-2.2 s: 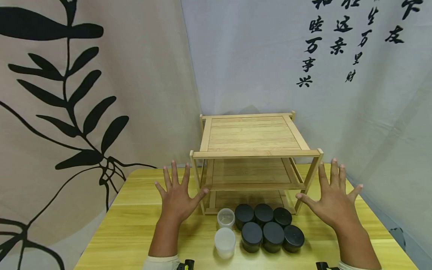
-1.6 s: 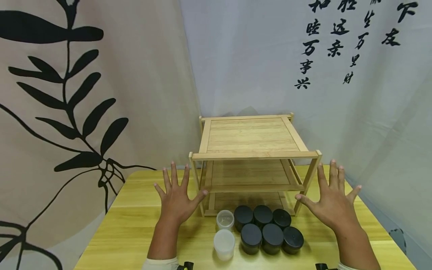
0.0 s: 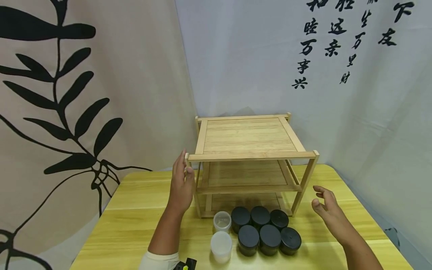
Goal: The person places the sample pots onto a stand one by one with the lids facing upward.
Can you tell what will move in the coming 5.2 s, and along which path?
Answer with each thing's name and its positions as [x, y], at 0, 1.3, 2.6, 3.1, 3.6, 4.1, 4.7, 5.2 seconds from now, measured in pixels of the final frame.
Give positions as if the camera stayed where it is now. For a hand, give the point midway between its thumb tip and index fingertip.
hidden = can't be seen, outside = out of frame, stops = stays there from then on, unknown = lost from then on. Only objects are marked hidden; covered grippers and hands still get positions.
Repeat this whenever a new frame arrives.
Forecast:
black lidded sample pot: [290, 241] [290, 241] [292, 240] [294, 239] [296, 235] [295, 231] [298, 218] [296, 212]
left hand: [184, 157] [187, 174] stops
right hand: [308, 190] [287, 224] [288, 239] [288, 238] [288, 232] [288, 227] [290, 212] [290, 207]

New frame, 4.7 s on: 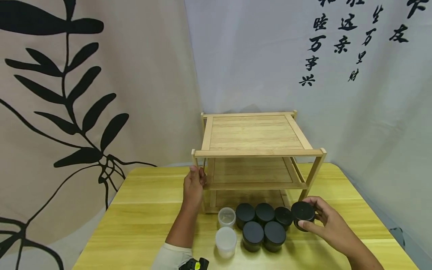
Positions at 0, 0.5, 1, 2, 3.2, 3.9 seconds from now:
black lidded sample pot: [303, 215] [301, 210] [298, 207] [291, 199] [287, 181] [285, 166]
right hand: [295, 210] [296, 205] [293, 202] [285, 195] [280, 177] [278, 162]

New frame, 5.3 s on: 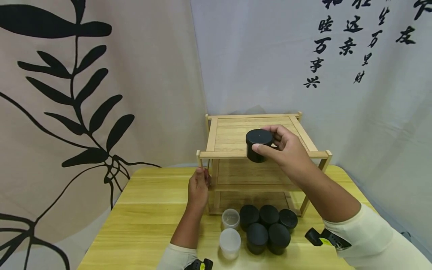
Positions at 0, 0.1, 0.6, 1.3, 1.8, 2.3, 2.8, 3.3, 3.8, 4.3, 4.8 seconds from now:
black lidded sample pot: [259, 145] [259, 144] [252, 136] [240, 124] [232, 119] [231, 118] [227, 115] stops
right hand: [253, 137] [252, 136] [246, 129] [235, 118] [227, 113] [226, 113] [222, 109] stops

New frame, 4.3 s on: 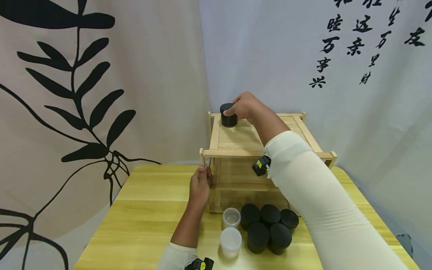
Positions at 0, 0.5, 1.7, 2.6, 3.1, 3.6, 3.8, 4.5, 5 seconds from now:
right hand: [225, 108] [225, 108] [225, 104] [226, 113] [227, 120] [235, 124] [238, 125] [246, 143] [251, 157]

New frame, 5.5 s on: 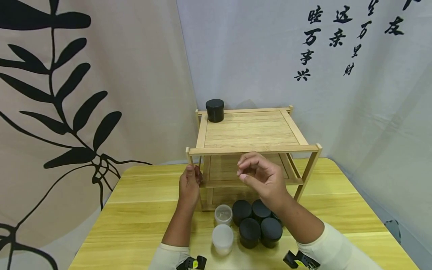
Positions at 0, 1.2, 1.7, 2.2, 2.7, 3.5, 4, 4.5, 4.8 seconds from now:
right hand: [236, 174] [245, 203] [251, 209] [256, 211] [264, 209] [269, 205] [271, 206] [271, 213] [272, 214]

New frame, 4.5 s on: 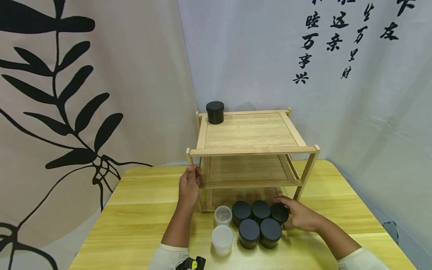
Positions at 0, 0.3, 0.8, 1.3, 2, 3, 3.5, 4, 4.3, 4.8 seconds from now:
black lidded sample pot: [279, 214] [279, 214] [279, 214] [280, 213] [284, 213] [283, 212] [277, 208] [270, 203] [260, 199] [251, 191]
right hand: [270, 214] [271, 215] [271, 215] [273, 212] [276, 210] [273, 210] [269, 204] [263, 201] [254, 195] [244, 187]

